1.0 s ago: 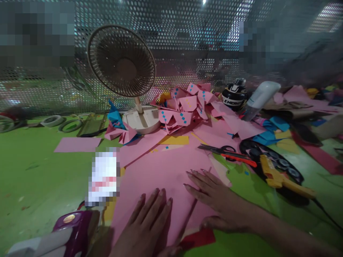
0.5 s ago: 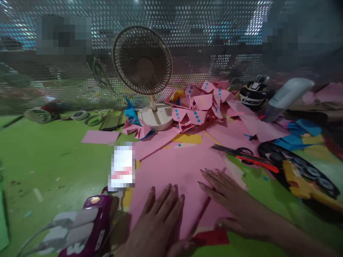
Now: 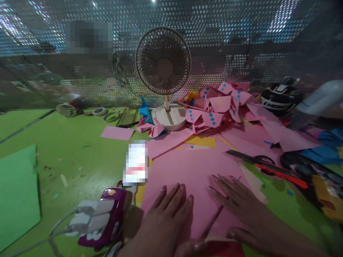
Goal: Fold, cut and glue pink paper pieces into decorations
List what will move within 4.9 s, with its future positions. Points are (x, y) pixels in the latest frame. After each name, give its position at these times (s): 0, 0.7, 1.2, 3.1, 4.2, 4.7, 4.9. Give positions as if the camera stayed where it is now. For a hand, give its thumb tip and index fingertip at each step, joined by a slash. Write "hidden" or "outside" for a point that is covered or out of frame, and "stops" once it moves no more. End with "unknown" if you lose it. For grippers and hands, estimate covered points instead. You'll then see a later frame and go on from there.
left hand: (198, 245)/(195, 199) (198, 254)/(197, 202) (198, 255)/(196, 202) (188, 236)/(197, 203) (190, 236)/(198, 202) unknown

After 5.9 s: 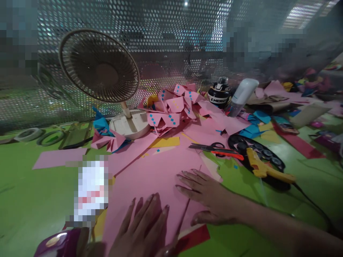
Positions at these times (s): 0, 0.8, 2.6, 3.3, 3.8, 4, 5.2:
pink paper sheet: (153, 187) (153, 187) (153, 187) (153, 187) (153, 187) (153, 187) (161, 189)
left hand: (163, 244)/(171, 212) outside/(184, 225) outside/(184, 229) outside/(184, 231) (213, 250)/(197, 204) outside/(194, 225) outside/(162, 256)

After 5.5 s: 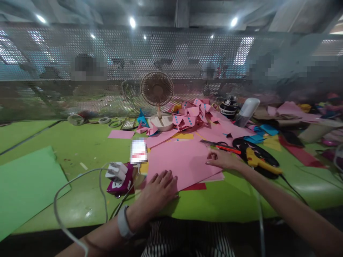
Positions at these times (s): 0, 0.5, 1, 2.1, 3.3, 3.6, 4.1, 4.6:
pink paper sheet: (178, 162) (180, 163) (182, 162) (179, 152) (182, 164) (178, 167) (177, 161) (183, 157)
left hand: (176, 196)/(177, 178) (180, 195)/(178, 175) (182, 194)/(183, 169) (173, 165)/(175, 167) unknown
right hand: (207, 163)/(209, 160) (208, 159)/(213, 162) (217, 157)/(219, 158) (220, 149)/(216, 143) (217, 171)/(205, 157) (207, 173)/(199, 168) (206, 168)/(201, 169) (205, 159)/(210, 162)

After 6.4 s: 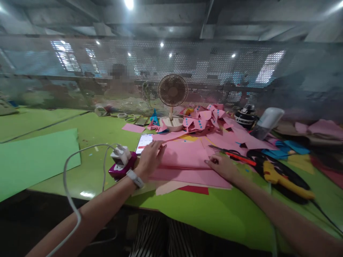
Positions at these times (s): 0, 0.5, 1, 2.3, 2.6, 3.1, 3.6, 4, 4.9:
left hand: (167, 149)/(168, 147) (185, 185)/(194, 163) (184, 183)/(192, 165) unknown
right hand: (206, 160)/(212, 165) (206, 159)/(211, 164) (206, 160)/(211, 162) (201, 187)/(191, 165) (201, 188)/(191, 165) (206, 189)/(194, 166) (216, 187)/(207, 167) (190, 171)/(195, 172) (212, 168)/(221, 171)

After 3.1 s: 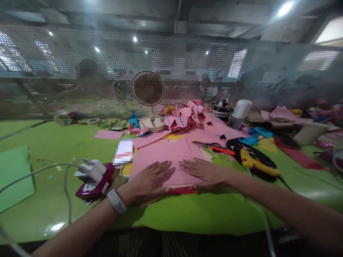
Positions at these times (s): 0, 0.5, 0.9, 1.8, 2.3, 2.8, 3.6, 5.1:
red utility knife: (221, 150) (221, 150) (221, 150) (221, 150) (221, 150) (221, 150) (221, 150) (203, 147)
left hand: (170, 193)/(177, 170) (170, 196)/(176, 171) (169, 198)/(176, 172) (170, 198)/(176, 171) (178, 167)/(167, 172) (172, 177)/(157, 180) (149, 180)/(131, 187) (170, 173)/(175, 161)
right hand: (193, 191)/(180, 168) (203, 187)/(192, 167) (175, 175)/(180, 175) (197, 168)/(206, 168) (180, 173)/(190, 171) (181, 174)/(190, 171) (180, 172)/(188, 169) (214, 151)/(209, 148)

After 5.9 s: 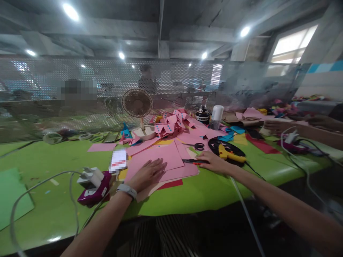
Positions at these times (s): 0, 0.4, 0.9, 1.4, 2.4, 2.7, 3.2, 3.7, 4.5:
red utility knife: (197, 161) (197, 163) (198, 163) (196, 165) (190, 170) (188, 169) (186, 171) (188, 168) (185, 169)
right hand: (200, 165)/(195, 161) (201, 166)/(198, 162) (199, 165)/(195, 162) (200, 167)/(195, 163) (198, 171)/(193, 168) (196, 170)/(191, 168) (194, 172)/(189, 170) (196, 169)/(191, 166) (192, 170)/(187, 167)

